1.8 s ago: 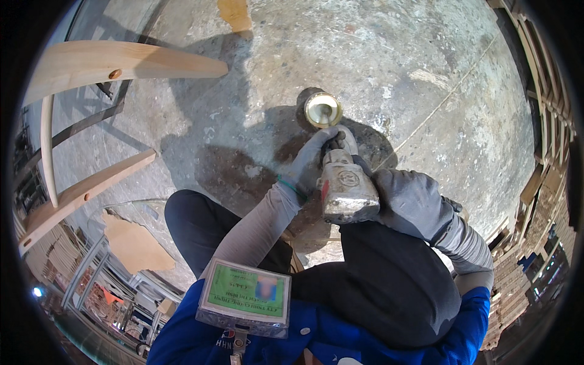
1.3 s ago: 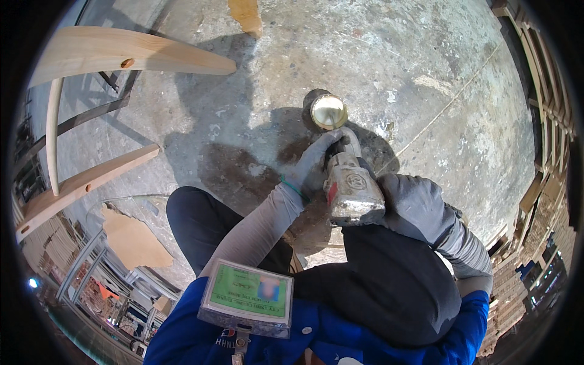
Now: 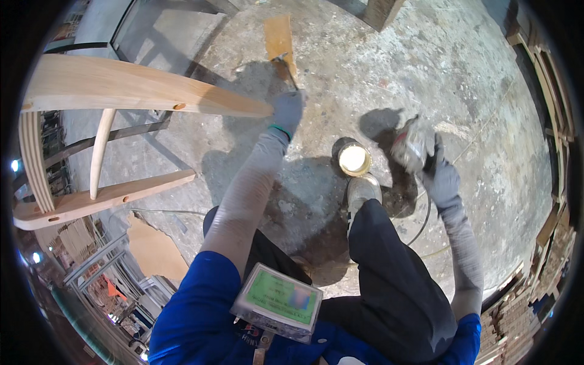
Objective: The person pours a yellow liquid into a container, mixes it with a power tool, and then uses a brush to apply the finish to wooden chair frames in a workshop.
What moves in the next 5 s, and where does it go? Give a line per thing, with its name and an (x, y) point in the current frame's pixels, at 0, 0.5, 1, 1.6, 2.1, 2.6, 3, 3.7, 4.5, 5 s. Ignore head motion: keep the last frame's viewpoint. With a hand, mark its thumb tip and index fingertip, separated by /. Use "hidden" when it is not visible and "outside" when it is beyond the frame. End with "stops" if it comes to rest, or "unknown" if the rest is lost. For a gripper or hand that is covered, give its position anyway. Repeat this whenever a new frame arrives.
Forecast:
pneumatic power driver: (415, 148) (432, 151) (432, 151) (432, 151) (432, 151) (432, 151) (432, 151) (432, 151) (432, 151) hidden
cup of pale yellow liquid: (352, 158) (352, 158) (352, 158) (352, 158) (352, 158) (316, 151) (289, 83) hidden hidden hidden
T-shaped metal mixing rod: (289, 73) (289, 89) (289, 89) (289, 89) (289, 89) (289, 89) (289, 89) (289, 89) hidden hidden
gray-green sandpaper piece: hidden hidden (362, 186) (357, 179) (353, 175) (316, 179) (301, 135) hidden hidden hidden
left hand: (307, 91)/(307, 97) (322, 175)/(321, 166) (381, 215)/(372, 214) (356, 209)/(360, 197) (343, 180)/(347, 179) (309, 178)/(315, 174) (309, 148)/(316, 141) unknown
right hand: (414, 170)/(442, 136) (406, 208)/(435, 160) (361, 215)/(361, 193) (353, 220)/(359, 213) (357, 178)/(359, 174) (518, 314)/(492, 325) (329, 191)/(345, 217) outside outside outside

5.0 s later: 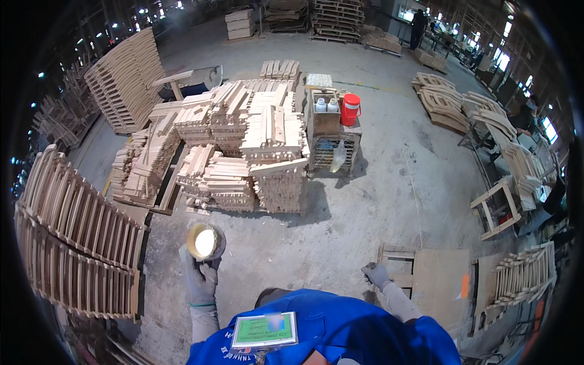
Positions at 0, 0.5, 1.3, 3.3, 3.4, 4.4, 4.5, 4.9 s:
cup of pale yellow liquid: (205, 242) (243, 115) (249, 109) (278, 93) (278, 95) (415, 99) (430, 101) (455, 105)
thin long brush: hidden hidden hidden (323, 65) (330, 65) (479, 133) (490, 144) (492, 141)
gray-green sandpaper piece: hidden hidden (242, 87) (276, 75) (275, 77) hidden hidden hidden
left hand: (200, 257)/(195, 242) (234, 116)/(238, 110) (256, 118)/(249, 106) (267, 97)/(272, 90) (268, 99)/(274, 91) (407, 90)/(413, 96) (423, 93)/(429, 99) (449, 97)/(455, 103)
right hand: (362, 267)/(364, 270) (351, 203)/(352, 207) (337, 82)/(339, 83) (332, 74)/(332, 75) (337, 74)/(335, 73) (480, 136)/(481, 136) (488, 143)/(488, 144) (495, 144)/(494, 145)

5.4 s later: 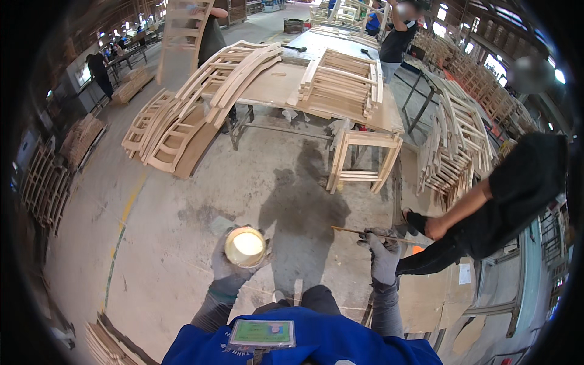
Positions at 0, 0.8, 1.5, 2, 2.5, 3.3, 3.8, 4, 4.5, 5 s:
cup of pale yellow liquid: (245, 246) (284, 112) (282, 95) (293, 71) (337, 97) (329, 93) stops
thin long brush: (374, 235) (356, 95) (354, 88) (352, 81) (357, 86) (344, 96) stops
gray-green sandpaper piece: hidden hidden (271, 94) (284, 67) (324, 93) (320, 90) stops
left hand: (224, 235)/(248, 226) (273, 115)/(279, 113) (272, 97)/(274, 97) (287, 75)/(289, 75) (327, 102)/(328, 105) (325, 121)/(325, 125) (346, 145)/(339, 141) (345, 147)/(342, 138) (345, 152)/(346, 139) (337, 154)/(334, 137)
right hand: (372, 237)/(373, 230) (359, 95)/(358, 94) (359, 92)/(359, 93) (358, 86)/(359, 87) (365, 90)/(366, 91) (347, 112)/(345, 114) (384, 152)/(376, 155) (388, 155)/(376, 157) (376, 160)/(374, 156) (384, 165)/(381, 159)

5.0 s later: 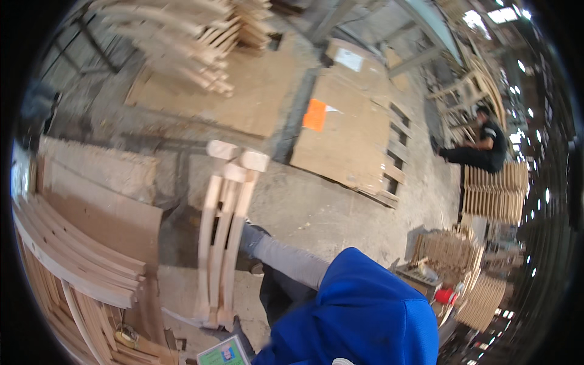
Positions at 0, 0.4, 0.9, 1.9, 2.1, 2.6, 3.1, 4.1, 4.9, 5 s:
cup of pale yellow liquid: (127, 337) (127, 337) (127, 337) (127, 337) (127, 337) (127, 337) (127, 337) (127, 337) (119, 317) (120, 323)
bunch of wooden chair frames: (226, 233) (196, 212) outside hidden hidden (63, 302) stops
gray-green sandpaper piece: (126, 345) (126, 345) (126, 345) (126, 345) (126, 345) (126, 345) (126, 345) (126, 345) (115, 327) (116, 330)
left hand: (235, 311)/(201, 316) (224, 361)/(190, 357) unknown
right hand: (227, 212)/(215, 217) (318, 321)/(268, 328) unknown

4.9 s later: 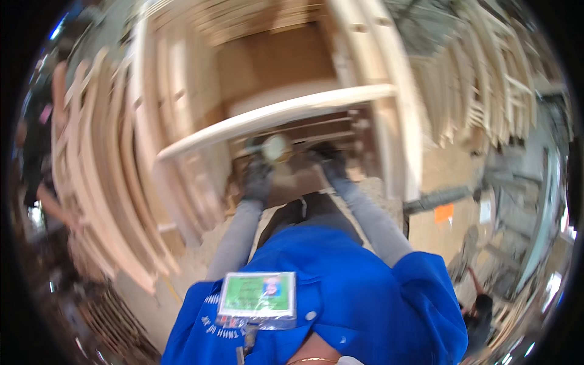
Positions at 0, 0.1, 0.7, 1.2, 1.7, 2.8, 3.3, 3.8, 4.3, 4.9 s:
cup of pale yellow liquid: (276, 148) (275, 152) (298, 160) (286, 181) (212, 294) (98, 284) (141, 273) (144, 281) (129, 261) (153, 260)
thin long brush: hidden hidden hidden hidden (384, 207) (202, 227) (168, 245) (186, 246) (225, 210) (224, 200)
gray-green sandpaper piece: (255, 144) (254, 147) (254, 168) (253, 188) (163, 270) (89, 281) (97, 241) (97, 251) (110, 258) (116, 241)
left hand: (263, 167)/(260, 158) (259, 163)/(255, 153) (270, 162)/(264, 145) (259, 178)/(271, 172) (186, 219)/(240, 206) (109, 244)/(103, 192) (138, 204)/(158, 174) (155, 235)/(169, 176) (135, 227)/(134, 183) (147, 214)/(170, 184)
right hand: (309, 157)/(307, 152) (305, 156)/(303, 152) (314, 166)/(317, 165) (338, 184)/(339, 179) (402, 221)/(400, 214) (180, 241)/(169, 224) (164, 269)/(143, 263) (178, 262)/(162, 265) (204, 225)/(205, 212) (206, 224)/(198, 214)

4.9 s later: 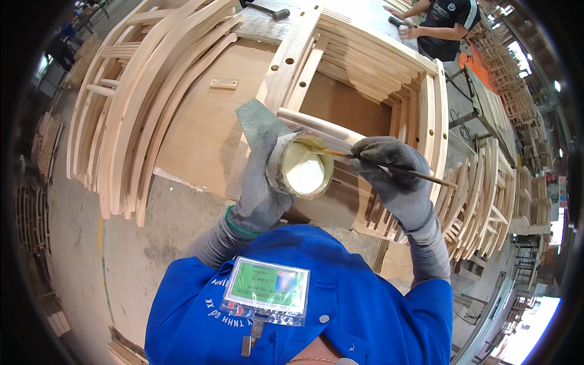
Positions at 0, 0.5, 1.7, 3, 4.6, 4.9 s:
cup of pale yellow liquid: (301, 166) (277, 148) (252, 110) (307, 114) (383, 132) (387, 125)
thin long brush: (388, 166) (385, 126) (314, 26) (384, 86) (472, 124) (473, 130)
gray-green sandpaper piece: (259, 121) (227, 118) (207, 97) (257, 85) (367, 93) (368, 86)
left hand: (261, 134)/(305, 133) (240, 128)/(275, 117) (216, 104)/(249, 87) (265, 98)/(302, 88) (365, 102)/(387, 111) (369, 95)/(390, 104)
right hand: (356, 174)/(366, 163) (371, 142)/(378, 119) (304, 28)/(307, 29) (376, 95)/(375, 83) (458, 127)/(459, 127) (465, 131)/(466, 128)

